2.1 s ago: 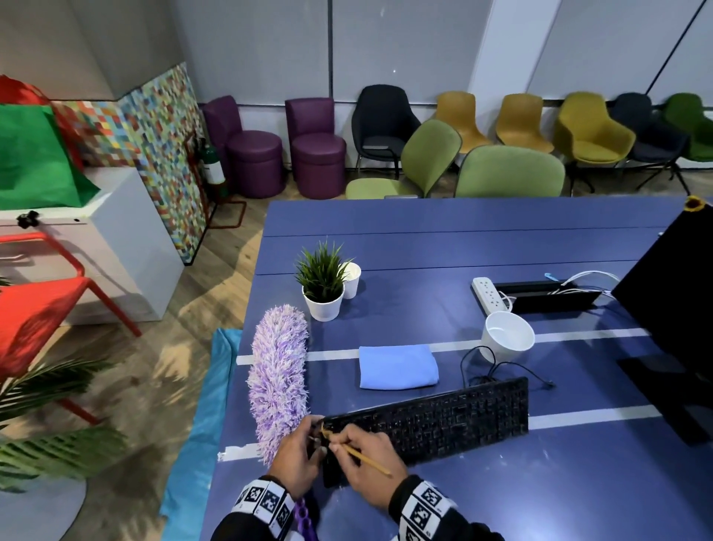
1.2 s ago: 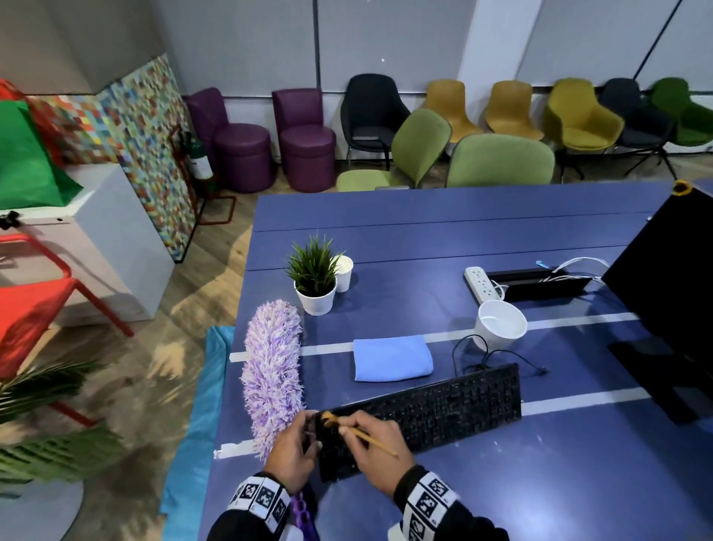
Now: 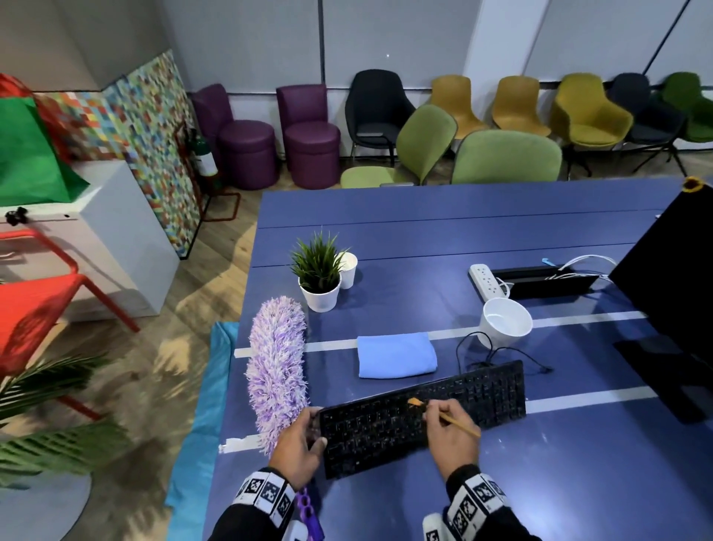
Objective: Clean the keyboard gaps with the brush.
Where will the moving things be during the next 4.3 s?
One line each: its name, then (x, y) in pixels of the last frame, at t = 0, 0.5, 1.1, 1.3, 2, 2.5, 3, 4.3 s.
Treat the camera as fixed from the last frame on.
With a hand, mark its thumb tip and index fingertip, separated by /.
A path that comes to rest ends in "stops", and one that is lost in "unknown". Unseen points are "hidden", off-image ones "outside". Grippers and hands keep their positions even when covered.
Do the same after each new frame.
wooden paintbrush: (444, 417) (433, 428) (414, 435) (375, 451) (391, 444) (446, 434) (460, 433) (407, 443)
right hand: (431, 405)/(428, 416) (415, 417)/(412, 427) (398, 423)/(396, 432) (354, 443)/(353, 449) (372, 436)/(371, 446) (434, 423)/(429, 428) (447, 419)/(442, 418) (390, 434)/(390, 446)

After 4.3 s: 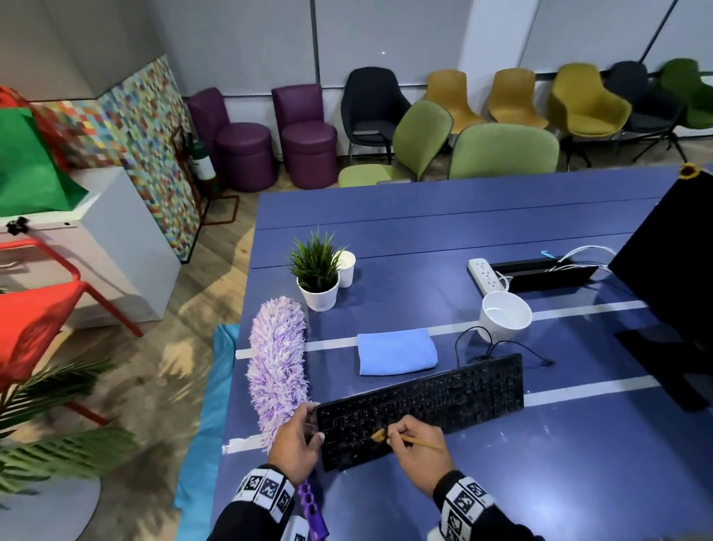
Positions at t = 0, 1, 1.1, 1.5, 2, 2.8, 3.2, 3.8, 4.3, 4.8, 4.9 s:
wooden paintbrush: (408, 440) (379, 456) (403, 451) (379, 462) (384, 467) (366, 467) (406, 458) (408, 448) (403, 453) (466, 436) (471, 434)
right hand: (391, 431)/(390, 443) (360, 451)/(359, 458) (384, 445)/(381, 453) (357, 460)/(353, 455) (363, 461)/(356, 457) (347, 462)/(340, 457) (391, 449)/(382, 443) (390, 443)/(383, 445) (386, 445)/(378, 445) (453, 430)/(445, 429) (455, 426)/(448, 424)

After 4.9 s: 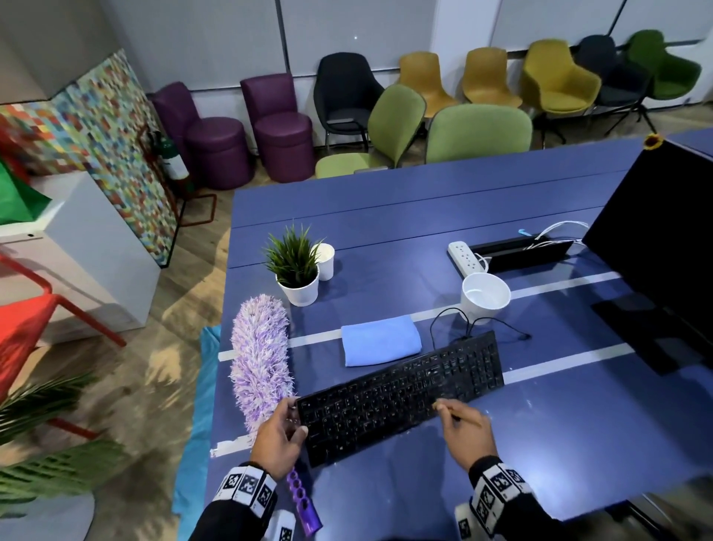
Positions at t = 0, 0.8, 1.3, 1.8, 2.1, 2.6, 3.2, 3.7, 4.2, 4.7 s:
wooden paintbrush: (457, 415) (466, 384) (472, 385) (481, 380) (491, 373) (486, 360) (476, 369) (467, 369) (503, 361) (503, 384)
left hand: (304, 430)/(308, 398) (303, 431)/(307, 399) (302, 432)/(306, 398) (294, 432)/(300, 401) (291, 429)/(295, 398) (288, 427)/(288, 399) (288, 429)/(295, 402) stops
right hand: (441, 408)/(434, 407) (452, 381)/(445, 389) (454, 379)/(446, 374) (465, 372)/(460, 363) (475, 364)/(469, 353) (469, 355)/(463, 353) (455, 363)/(449, 362) (450, 362)/(442, 357) (486, 351)/(477, 346) (481, 379)/(477, 376)

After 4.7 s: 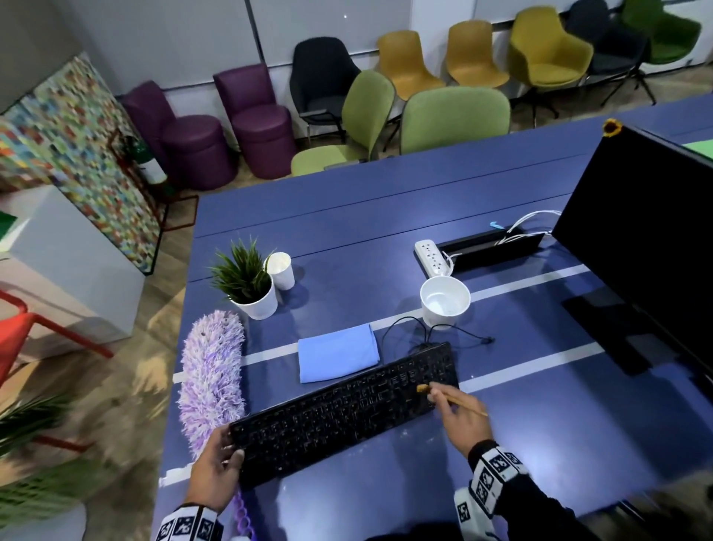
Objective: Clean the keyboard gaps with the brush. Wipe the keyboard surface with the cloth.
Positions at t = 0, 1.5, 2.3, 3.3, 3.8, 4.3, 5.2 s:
black keyboard: (346, 414) (354, 411) (357, 412) (377, 432) (383, 451) (388, 424) (380, 415)
wooden paintbrush: (453, 400) (390, 427) (399, 431) (522, 398) stops
light blue cloth: (338, 352) (338, 352) (338, 352) (338, 352) (338, 352) (338, 352) (430, 377)
left hand: (236, 458)/(238, 432) (244, 451)/(242, 424) (247, 455)/(242, 426) (262, 473)/(256, 444) (268, 480)/(275, 452) (293, 382)/(285, 376) (419, 396)/(418, 380)
right hand: (432, 395)/(426, 393) (370, 426)/(365, 427) (394, 419)/(387, 422) (467, 373)/(465, 378) (483, 396)/(478, 405) (468, 379)/(469, 372) (412, 369)/(415, 377)

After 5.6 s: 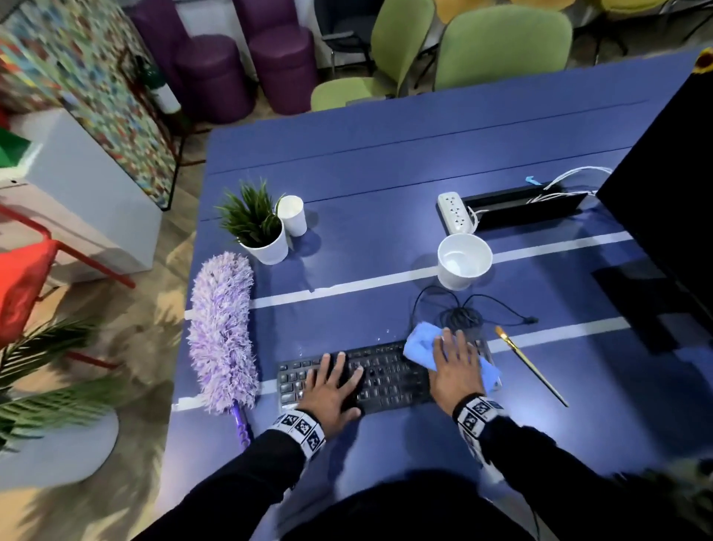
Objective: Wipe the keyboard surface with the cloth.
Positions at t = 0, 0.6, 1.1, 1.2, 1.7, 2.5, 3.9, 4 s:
light blue cloth: (443, 354) (435, 384) (412, 360) (436, 352) (475, 333) (476, 368) (465, 394) (448, 400)
left hand: (358, 409)/(361, 366) (351, 409)/(364, 370) stops
right hand: (437, 388)/(442, 358) (434, 418)/(417, 394) (403, 377)/(387, 345) (424, 369)/(411, 334) (471, 353)/(468, 321) (456, 385)/(453, 350) (462, 441)/(456, 406) (454, 433)/(442, 410)

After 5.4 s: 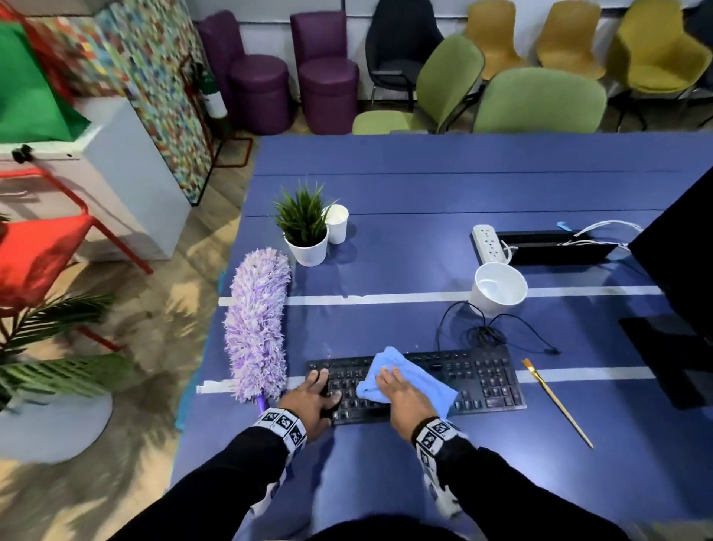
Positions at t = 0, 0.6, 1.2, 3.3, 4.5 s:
light blue cloth: (407, 382) (371, 372) (410, 366) (378, 420) (436, 392)
left hand: (327, 419)/(340, 389) (322, 437)/(330, 400) (324, 451)/(331, 403) (307, 403)/(321, 378) (315, 406)/(331, 389)
right hand: (400, 405)/(387, 367) (363, 402)/(349, 374) (400, 385)/(381, 360) (384, 453)/(352, 434) (421, 414)/(405, 385)

